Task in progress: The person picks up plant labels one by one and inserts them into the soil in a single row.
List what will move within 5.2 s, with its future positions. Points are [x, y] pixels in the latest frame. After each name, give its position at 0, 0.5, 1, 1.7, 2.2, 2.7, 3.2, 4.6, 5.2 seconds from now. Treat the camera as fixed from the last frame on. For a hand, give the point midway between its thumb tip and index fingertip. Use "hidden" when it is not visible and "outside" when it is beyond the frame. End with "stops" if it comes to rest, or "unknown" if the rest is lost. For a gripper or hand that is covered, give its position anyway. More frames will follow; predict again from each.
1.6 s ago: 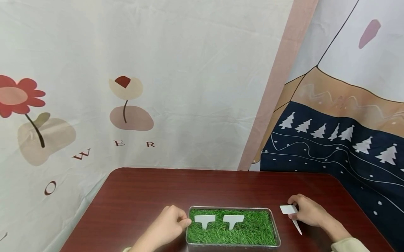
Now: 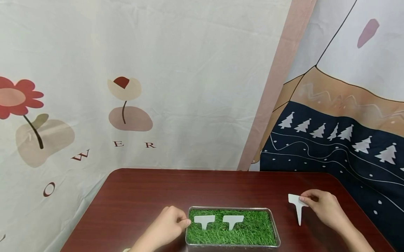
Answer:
white T-shaped plant label: [298, 203] [299, 196] [297, 194] [284, 199] [276, 205] [268, 210] [265, 215] [258, 222] [258, 221]
right hand: [296, 199] [300, 193] [301, 193] [288, 200] [280, 204] [271, 209] [268, 214] [261, 222] [260, 222]

